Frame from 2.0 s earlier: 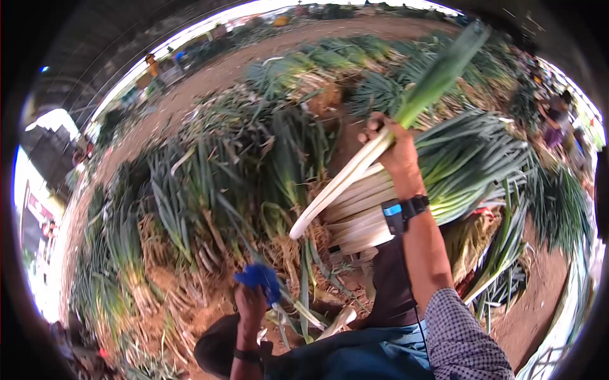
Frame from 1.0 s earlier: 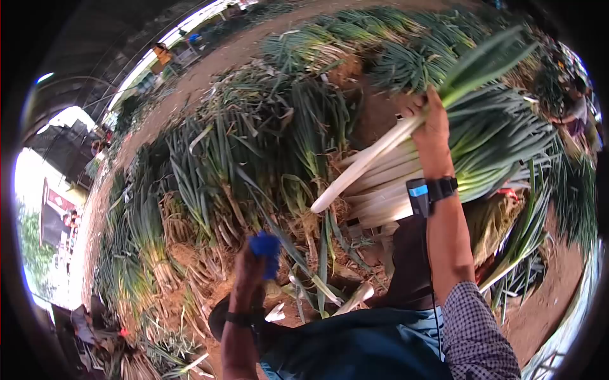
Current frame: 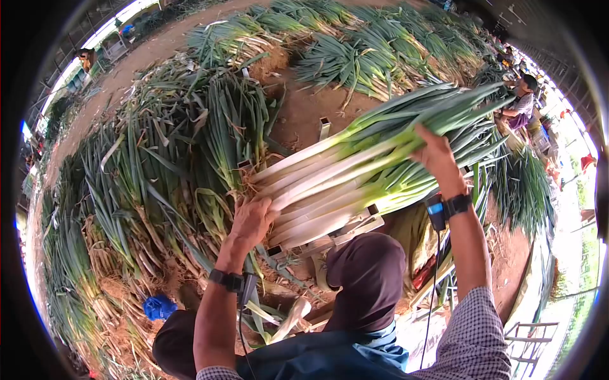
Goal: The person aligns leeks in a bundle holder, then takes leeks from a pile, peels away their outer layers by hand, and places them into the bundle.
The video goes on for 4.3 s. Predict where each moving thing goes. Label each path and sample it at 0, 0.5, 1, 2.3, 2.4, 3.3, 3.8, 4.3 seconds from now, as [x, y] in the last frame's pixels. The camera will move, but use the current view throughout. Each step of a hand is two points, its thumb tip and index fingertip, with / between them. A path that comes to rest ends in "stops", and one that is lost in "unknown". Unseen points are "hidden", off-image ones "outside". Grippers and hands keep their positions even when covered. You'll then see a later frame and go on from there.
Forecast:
peeled leek with long white stalk: [385, 150] [346, 172] [363, 155] [346, 143] [346, 143] [346, 143] [340, 155] [358, 175]
left hand: [276, 213]/[270, 209] [270, 219]/[268, 218] [331, 203]/[329, 193] [347, 190]/[336, 190] [344, 189]/[332, 190] [306, 199]/[302, 205] [306, 201]/[303, 211] [306, 202]/[297, 200]
right hand: [422, 128]/[415, 133] [370, 181]/[363, 162] [377, 156]/[375, 152] [377, 172]/[369, 162] [377, 168]/[371, 162] [380, 180]/[384, 173] [358, 156]/[354, 145] [366, 178]/[364, 171]

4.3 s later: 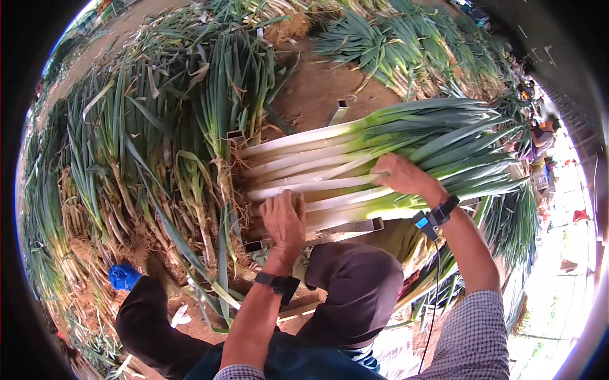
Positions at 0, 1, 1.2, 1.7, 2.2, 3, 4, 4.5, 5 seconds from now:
left hand: [301, 197]/[292, 192] [300, 191]/[290, 195] [300, 191]/[292, 193] [319, 202]/[292, 191] [317, 196]/[291, 189] [306, 197]/[294, 197] [292, 187]/[286, 192] stops
right hand: [376, 182]/[375, 173] [390, 173]/[395, 171] [392, 166]/[396, 166] [396, 165]/[396, 164] [377, 204]/[383, 192] [381, 209]/[380, 192] [376, 176]/[380, 170] [373, 177]/[379, 177] [378, 184]/[380, 183]

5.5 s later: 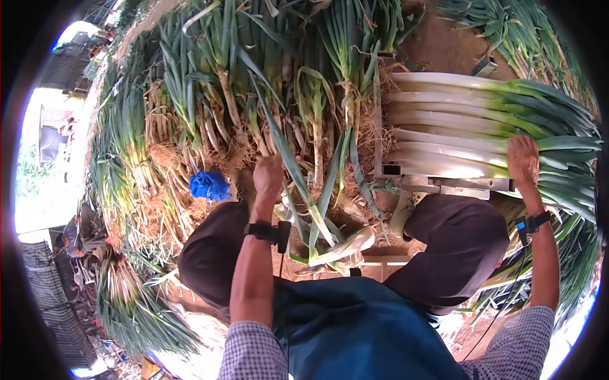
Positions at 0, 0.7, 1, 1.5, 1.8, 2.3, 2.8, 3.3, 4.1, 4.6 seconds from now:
leek with a bent outer leaf: [316, 114] [317, 124] [293, 99] [255, 130] [248, 156] [225, 74] [240, 79] [252, 89] [294, 79] [307, 81]
left hand: [285, 156]/[275, 160] [322, 172]/[313, 172] [288, 147]/[291, 158] [210, 301]/[185, 268] [235, 335]/[212, 309] [253, 200]/[259, 198] [240, 197]/[255, 199] [249, 188]/[256, 190] [277, 214]/[285, 221] [273, 127]/[258, 113]
right hand: [511, 142]/[513, 139] [514, 142]/[515, 139] [513, 145]/[515, 144] [264, 170]/[289, 173] [244, 138]/[243, 147] [147, 64]/[161, 58] [207, 74]/[204, 82] [198, 99]/[218, 88] [277, 62]/[288, 75] [281, 82]/[284, 64]

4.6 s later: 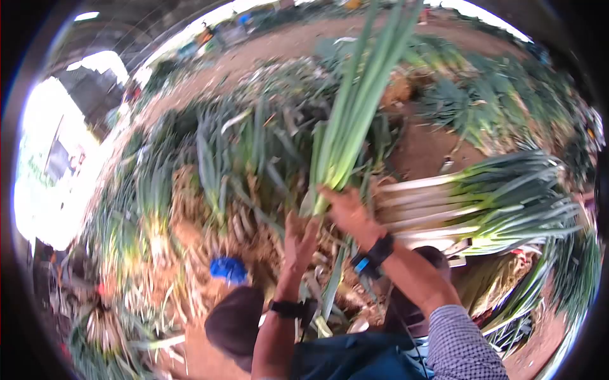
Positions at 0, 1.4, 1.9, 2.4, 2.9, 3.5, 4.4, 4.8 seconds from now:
leek with a bent outer leaf: [325, 195] [343, 206] [344, 221] [342, 225] [346, 211] [370, 191] [371, 175] [378, 175]
left hand: [310, 223]/[298, 213] [333, 232]/[320, 235] [327, 241]/[323, 245] [325, 242]/[342, 253] [329, 230]/[329, 224] [318, 242]/[324, 242] [349, 262]/[354, 266] [320, 272]/[340, 279]
right hand: [320, 196]/[320, 185] [342, 204]/[341, 194] [348, 200]/[341, 195] [348, 197]/[337, 192] [333, 206]/[345, 191] [361, 165]/[365, 169] [378, 147]/[361, 155] [379, 144]/[376, 152]

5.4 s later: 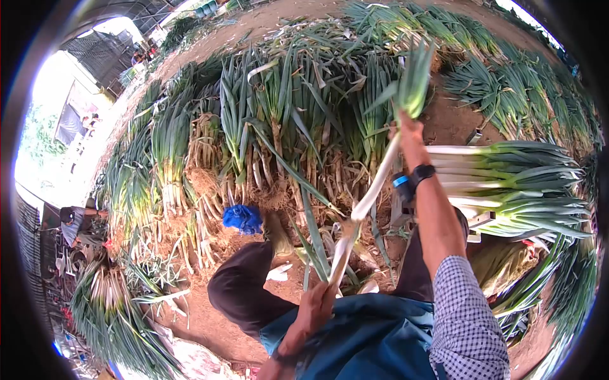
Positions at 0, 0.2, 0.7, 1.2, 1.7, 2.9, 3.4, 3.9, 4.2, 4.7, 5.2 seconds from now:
leek with a bent outer leaf: [400, 135] [418, 118] [423, 128] [427, 116] [413, 125] [498, 158] [494, 184] [486, 155] [483, 156] [488, 154] [487, 151]
left hand: [333, 289]/[329, 293] [322, 278]/[305, 258] [372, 223]/[365, 213] [357, 224]/[376, 236] [351, 249]/[366, 259] [394, 188]/[389, 182] [414, 177]/[414, 168] [409, 154]/[409, 154] [412, 157]/[408, 156] [411, 156]/[407, 155] [394, 178]/[393, 164]
right hand: [399, 108]/[399, 116] [425, 95]/[420, 101] [452, 95]/[439, 94] [457, 105]/[439, 100] [439, 106]/[432, 101] [567, 131]/[563, 129] [546, 176]/[549, 183] [543, 150]/[543, 154] [539, 148]/[539, 155] [500, 156]/[505, 150] [497, 151]/[500, 137]

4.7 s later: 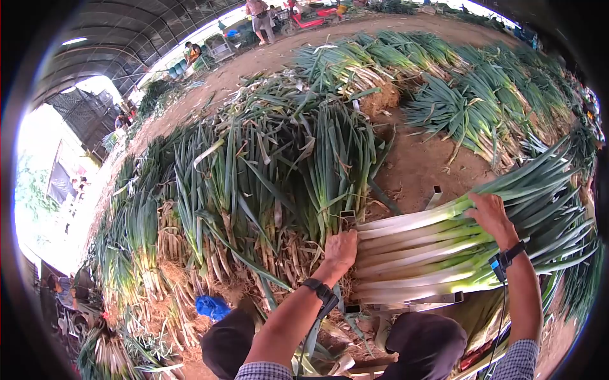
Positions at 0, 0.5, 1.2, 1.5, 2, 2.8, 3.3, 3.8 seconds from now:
long loose leek leaf: [259, 271] [259, 271] [259, 271] [259, 271] [259, 271] [241, 257] [261, 326] [340, 328]
left hand: [356, 240]/[351, 239] [327, 282]/[324, 266] [303, 323]/[299, 322] [321, 337]/[322, 336] [317, 262]/[314, 259] [268, 269]/[270, 257] [284, 309]/[277, 306] [326, 343]/[326, 343]
right hand: [469, 212]/[475, 201] [462, 213]/[465, 192] [333, 260]/[330, 250] [340, 264]/[340, 256] [339, 277]/[337, 264] [333, 291]/[331, 281] [317, 295]/[314, 284] [309, 291]/[312, 284]

